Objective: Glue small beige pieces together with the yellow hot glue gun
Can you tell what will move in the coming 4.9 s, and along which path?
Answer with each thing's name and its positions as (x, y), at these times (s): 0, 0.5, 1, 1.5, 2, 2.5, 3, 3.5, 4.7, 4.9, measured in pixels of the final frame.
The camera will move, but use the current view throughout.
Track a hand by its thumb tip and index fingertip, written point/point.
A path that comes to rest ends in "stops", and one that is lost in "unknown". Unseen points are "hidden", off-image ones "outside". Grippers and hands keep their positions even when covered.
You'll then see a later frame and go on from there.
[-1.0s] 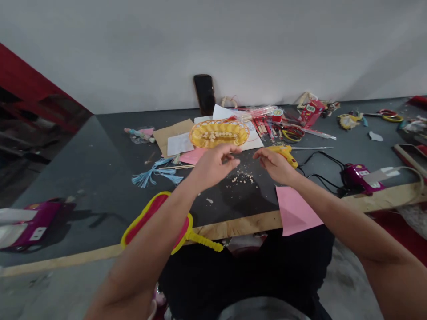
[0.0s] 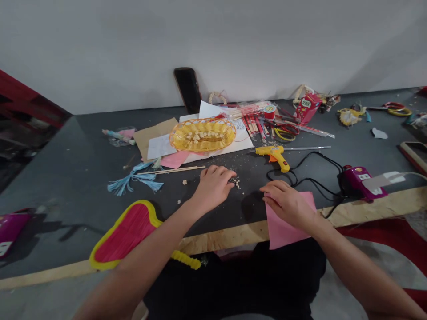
yellow hot glue gun: (275, 155) (275, 155) (275, 155) (275, 155) (275, 155) (275, 155) (275, 155) (274, 153) (239, 168) (239, 169)
left hand: (231, 184)/(234, 177) (232, 178)/(234, 183) (217, 179)/(219, 181) (216, 174)/(216, 174) (217, 178)/(219, 180) (212, 176)/(217, 174) (221, 184)/(228, 182) (238, 176)/(238, 181) (195, 167)/(194, 167) (198, 168)/(197, 170)
right hand: (266, 196)/(259, 192) (260, 200)/(253, 196) (244, 181)/(238, 179) (216, 179)/(217, 182) (261, 156)/(270, 173) (255, 177)/(256, 181) (255, 198)/(249, 179) (277, 165)/(280, 160) (236, 174)/(229, 177) (238, 175)/(229, 169)

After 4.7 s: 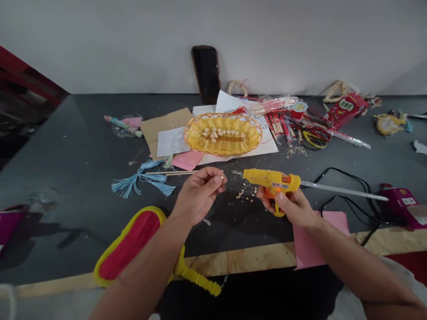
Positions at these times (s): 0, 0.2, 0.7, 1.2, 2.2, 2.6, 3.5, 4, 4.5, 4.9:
yellow hot glue gun: (274, 182) (274, 184) (271, 188) (271, 188) (271, 188) (271, 189) (270, 189) (280, 175) (293, 163) (293, 162)
small beige piece: (222, 177) (226, 180) (226, 182) (227, 182) (228, 183) (228, 183) (226, 183) (211, 173) (173, 158) (164, 157)
left hand: (225, 180)/(221, 178) (228, 181)/(225, 181) (229, 183)/(225, 181) (229, 184)/(226, 182) (229, 183)/(226, 182) (229, 184)/(226, 182) (229, 184)/(224, 183) (215, 175)/(210, 172) (178, 156)/(172, 159) (168, 158)/(164, 158)
right hand: (276, 194)/(261, 192) (278, 195)/(262, 182) (277, 199)/(261, 185) (275, 201)/(262, 184) (274, 200)/(263, 183) (274, 199)/(263, 183) (273, 200)/(261, 184) (289, 174)/(273, 186) (300, 165)/(305, 175) (212, 187)/(194, 191)

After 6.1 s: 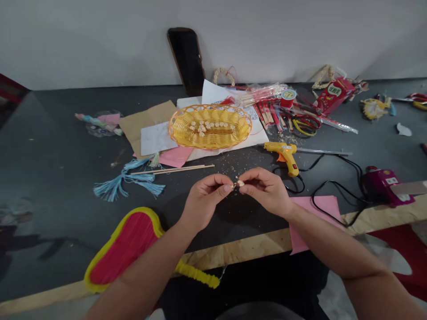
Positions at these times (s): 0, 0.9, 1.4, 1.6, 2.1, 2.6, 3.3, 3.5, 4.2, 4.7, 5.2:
small beige piece: (240, 183) (237, 191) stops
left hand: (233, 187)/(230, 186) (237, 192)/(230, 187) (237, 193)/(231, 187) (237, 192)/(233, 189) (238, 192)/(235, 190) stops
right hand: (240, 189)/(240, 182) (237, 195)/(234, 192) (238, 194)/(235, 191) (239, 193)/(235, 191) (238, 195)/(236, 192) (238, 196)/(235, 189) (237, 195)/(233, 192) (236, 195)/(233, 192) (242, 190)/(237, 192) stops

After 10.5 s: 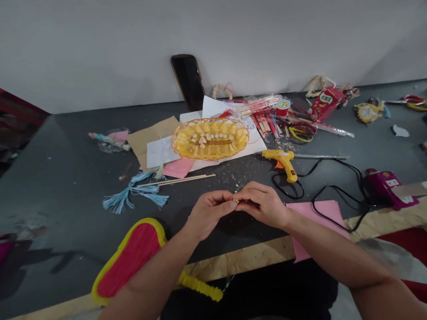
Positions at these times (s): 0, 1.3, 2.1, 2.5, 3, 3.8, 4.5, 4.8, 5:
small beige piece: (236, 201) (237, 200) (235, 201) (237, 202) (236, 201) (235, 202) (235, 199) (240, 195) (240, 193)
small beige piece: (237, 201) (238, 200) (237, 201) (238, 202) (238, 201) (237, 202) (237, 199) (241, 194) (242, 193)
left hand: (238, 204)/(237, 203) (238, 202)/(236, 205) (237, 202)/(233, 204) (237, 203)/(234, 206) (237, 203)/(234, 204) (237, 203)/(233, 207) (236, 200)/(234, 201) (227, 190)/(226, 199) (229, 193)/(229, 199)
right hand: (236, 208)/(231, 200) (238, 204)/(232, 198) (236, 206)/(232, 197) (237, 206)/(231, 201) (236, 208)/(233, 198) (236, 207)/(234, 203) (237, 204)/(233, 196) (241, 199)/(239, 195) (242, 197)/(239, 194)

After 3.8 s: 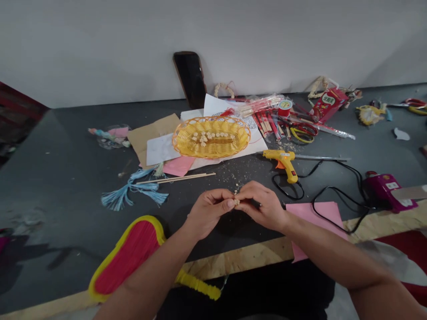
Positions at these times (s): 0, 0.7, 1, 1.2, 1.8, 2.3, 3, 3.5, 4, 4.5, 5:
small beige piece: (236, 202) (236, 198) (240, 194) (240, 192) (243, 190) (238, 199) (236, 200) (233, 196) stops
small beige piece: (238, 202) (237, 198) (242, 194) (242, 192) (244, 190) (239, 199) (238, 200) (235, 196) stops
left hand: (237, 203)/(233, 206) (237, 200)/(234, 200) (227, 189)/(226, 198) (230, 192)/(229, 198) (235, 198)/(236, 203) (238, 199)/(237, 204) (238, 202)/(237, 206) (235, 198)/(235, 199) (235, 199)/(236, 200) (235, 200)/(235, 203) (236, 200)/(236, 200)
right hand: (236, 207)/(234, 202) (237, 204)/(234, 195) (241, 198)/(239, 194) (242, 196)/(239, 193) (244, 193)/(242, 190) (236, 207)/(236, 198) (236, 203)/(232, 200) (241, 200)/(235, 189) (239, 200)/(234, 197) (239, 201)/(233, 199) (238, 206)/(235, 194)

